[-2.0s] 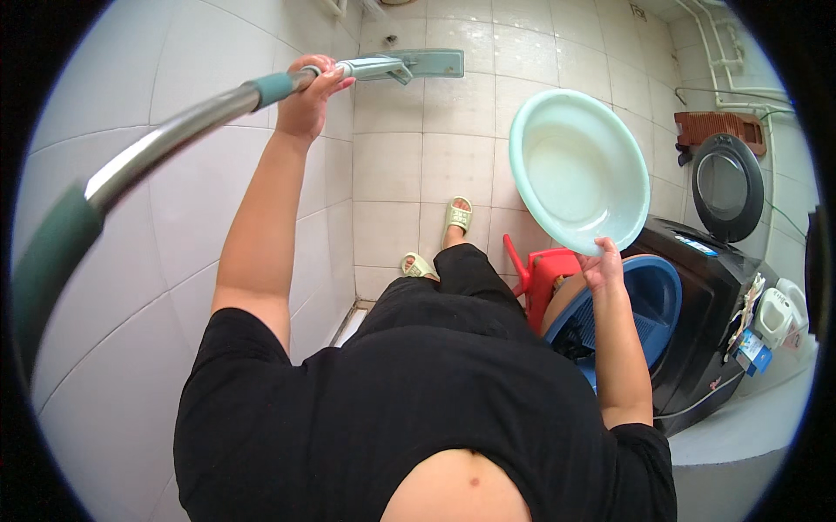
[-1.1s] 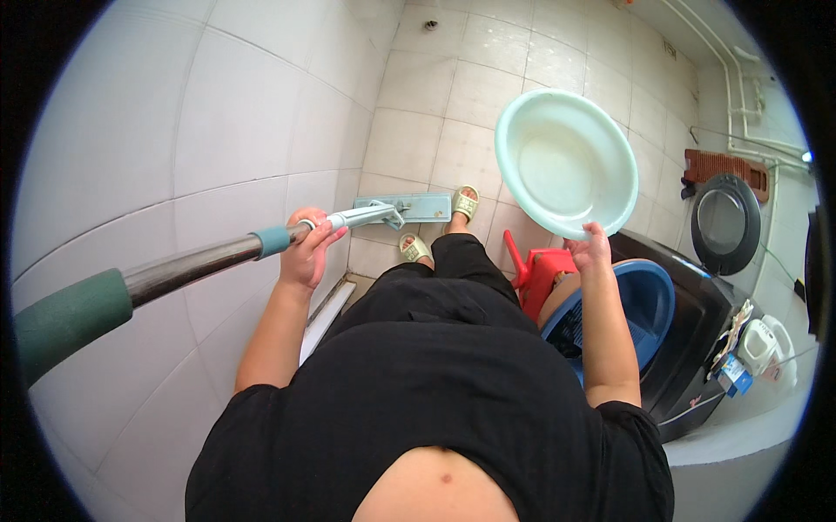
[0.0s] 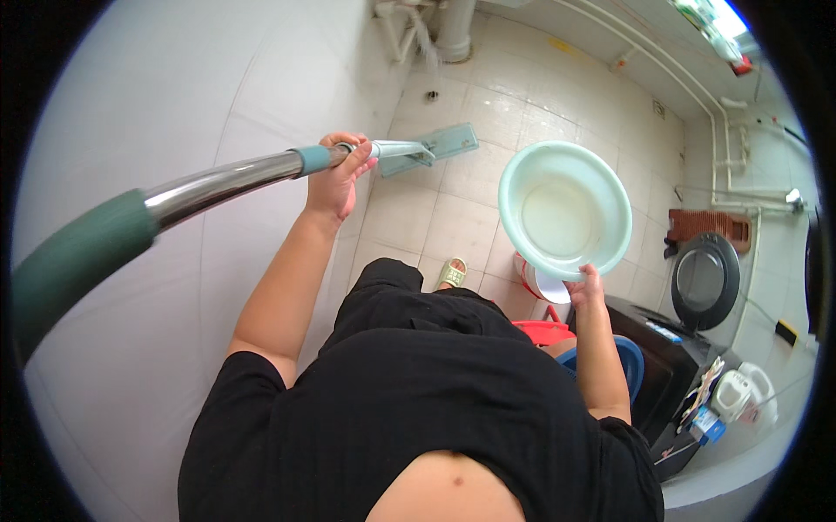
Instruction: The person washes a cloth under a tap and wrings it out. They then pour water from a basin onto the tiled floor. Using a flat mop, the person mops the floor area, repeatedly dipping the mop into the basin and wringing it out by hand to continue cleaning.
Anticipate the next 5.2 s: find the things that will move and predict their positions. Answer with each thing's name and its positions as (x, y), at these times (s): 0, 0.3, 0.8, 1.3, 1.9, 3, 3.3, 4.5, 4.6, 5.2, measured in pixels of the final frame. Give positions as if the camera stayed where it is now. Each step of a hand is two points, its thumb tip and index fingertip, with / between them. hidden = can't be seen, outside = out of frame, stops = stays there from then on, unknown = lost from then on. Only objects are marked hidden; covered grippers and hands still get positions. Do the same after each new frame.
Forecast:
teal flat mop with metal handle: (359, 151) (391, 105) (434, 61) (484, 62) (530, 136) (496, 153) (506, 216) (493, 275) (493, 275) (525, 262)
mint green plastic basin: (564, 211) (582, 231) (600, 263) (575, 279) (551, 280) stops
left hand: (360, 145)/(351, 144) (405, 109)/(396, 100) (446, 56)/(440, 56) (492, 60)/(485, 54) (544, 163)/(541, 149) (502, 212)/(503, 206) (519, 264)/(519, 258) (478, 177)/(478, 196) (481, 166)/(486, 178) (530, 234)/(522, 239)
right hand: (581, 267)/(578, 261) (584, 286)/(582, 281) (595, 304)/(577, 303) (568, 295)/(553, 294) (759, 308)/(760, 245) (574, 471)/(601, 451) (638, 475)/(673, 494) (499, 463)/(506, 466) (492, 466)/(499, 472) (494, 399)/(507, 393)

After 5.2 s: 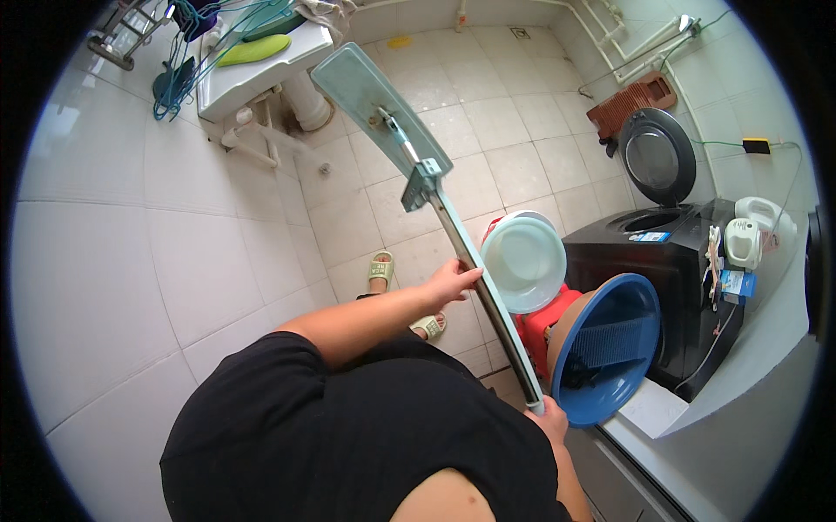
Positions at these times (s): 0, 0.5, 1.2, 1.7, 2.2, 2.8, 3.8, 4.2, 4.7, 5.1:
teal flat mop with metal handle: (486, 290) (500, 304) (472, 307) (489, 322) (484, 316) (453, 284) (491, 280) (487, 284) (491, 280) (488, 300)
left hand: (475, 267)/(472, 272) (342, 49)/(330, 54) (360, 90)/(359, 72) (339, 99)/(337, 87) (317, 85)/(305, 75) (470, 287)/(477, 304) (513, 297)/(508, 304) (506, 295)/(502, 299) (513, 294)/(509, 300) (509, 315)/(505, 319)
right hand: (530, 410)/(539, 397) (538, 454)/(545, 444) (503, 411)/(517, 392) (522, 394)/(535, 376) (523, 422)/(529, 405) (478, 363)/(479, 356) (505, 362)/(510, 360) (510, 372)/(520, 369) (511, 372)/(517, 368) (506, 379)/(511, 378)

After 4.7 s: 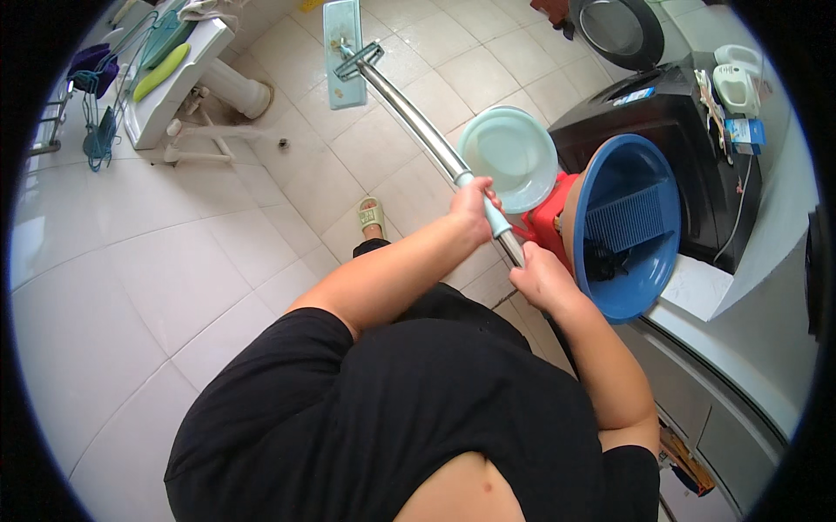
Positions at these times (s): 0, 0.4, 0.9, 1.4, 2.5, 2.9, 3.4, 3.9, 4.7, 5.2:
teal flat mop with metal handle: (460, 174) (466, 197) (465, 197) (465, 186) (469, 174) (477, 164) (503, 160) (522, 179) (439, 217) (437, 216)
left hand: (492, 182)/(489, 190) (498, 208)/(495, 214) (501, 207)/(498, 210) (500, 192)/(495, 197) (500, 173)/(496, 181) (510, 173)/(508, 178) (545, 183)/(548, 190) (380, 125)/(387, 134) (285, 78)/(286, 61) (314, 130)/(320, 104)
right hand: (518, 271)/(525, 266) (516, 282)/(522, 279) (519, 279)/(523, 275) (530, 286)/(537, 282) (528, 270)/(527, 264) (529, 269)/(533, 270) (551, 280)/(548, 267) (593, 361)/(593, 339) (591, 403)/(596, 392) (544, 357)/(556, 349)

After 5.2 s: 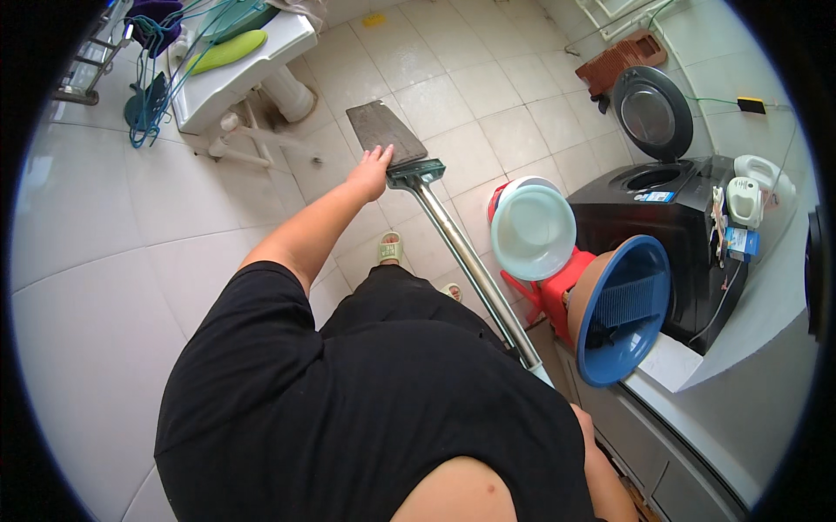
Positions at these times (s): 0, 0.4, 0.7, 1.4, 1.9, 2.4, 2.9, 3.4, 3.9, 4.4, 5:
teal flat mop with metal handle: (490, 294) (453, 264) (445, 269) (462, 265) (469, 260) (465, 277) (472, 278) (484, 301) (508, 309) (527, 280) (553, 332)
left hand: (379, 173)/(390, 148) (446, 246)/(435, 255) (461, 279)/(463, 284) (478, 266)/(476, 269) (470, 248)/(476, 258) (470, 268)/(471, 276) (473, 267)/(481, 279) (504, 308)/(503, 312) (444, 216)/(466, 227) (536, 287)/(531, 272) (321, 3)/(319, 1)
right hand: (551, 413)/(558, 408) (477, 316)/(490, 318) (472, 324)/(479, 319) (514, 357)/(516, 356) (514, 341)/(517, 340) (515, 353)/(512, 351) (520, 351)/(523, 340) (526, 376)/(530, 363) (563, 426)/(569, 403) (560, 386)/(567, 378) (568, 428)/(572, 424)

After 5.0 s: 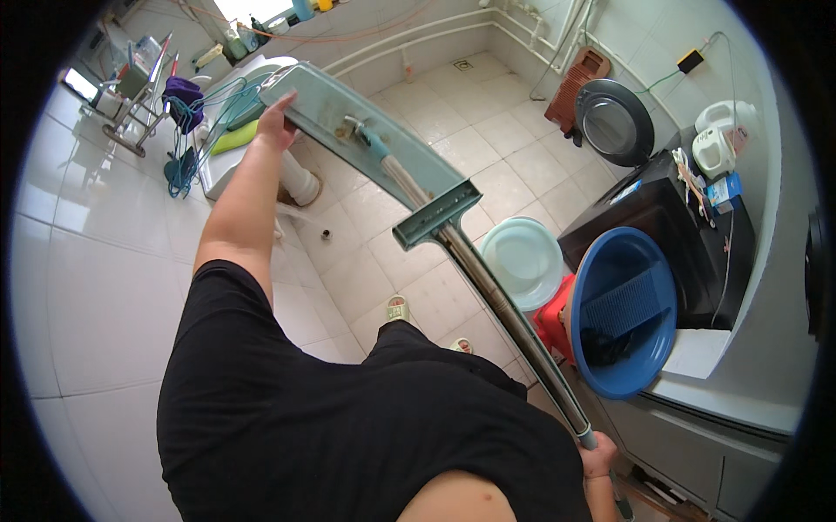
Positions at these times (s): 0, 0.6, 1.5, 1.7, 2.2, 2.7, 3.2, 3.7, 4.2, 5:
teal flat mop with metal handle: (503, 307) (481, 308) (485, 305) (488, 294) (477, 273) (466, 261) (454, 247) (446, 239) (457, 229) (481, 245)
left hand: (290, 92)/(291, 92) (359, 197)/(379, 178) (310, 145)/(306, 155) (344, 153)/(351, 177) (354, 111)/(354, 124) (365, 81)/(370, 95) (355, 77)/(354, 94) (324, 73)/(327, 89) (349, 65)/(350, 83) (368, 73)/(367, 86)
right hand: (581, 441)/(586, 437) (554, 416)/(560, 416) (579, 422)/(586, 415) (578, 422)/(584, 415) (604, 447)/(612, 439) (548, 437)/(555, 433) (548, 425)/(553, 421) (570, 437)/(575, 431) (563, 428)/(572, 424) (577, 423)/(583, 414)

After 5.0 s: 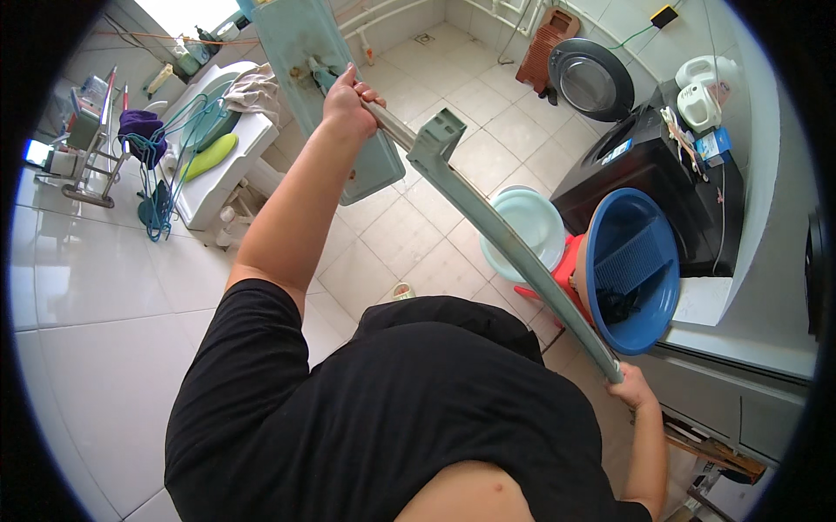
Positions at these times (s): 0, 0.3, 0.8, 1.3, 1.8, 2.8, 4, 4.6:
teal flat mop with metal handle: (509, 241) (524, 207) (517, 238) (527, 214) (527, 223) (491, 239) (499, 288) (388, 266)
left hand: (353, 67)/(354, 82) (354, 58)/(362, 74) (346, 31)/(358, 53) (330, 37)/(332, 57) (331, 46)/(333, 66) (244, 59)/(244, 66) (359, 239)/(377, 220) (400, 279)/(412, 288)
right hand: (610, 387)/(614, 378) (614, 347)/(637, 335) (597, 391)/(597, 377) (633, 361)/(641, 356) (637, 370)/(644, 366) (601, 403)/(606, 398) (580, 371)/(588, 371) (398, 276)/(407, 282)

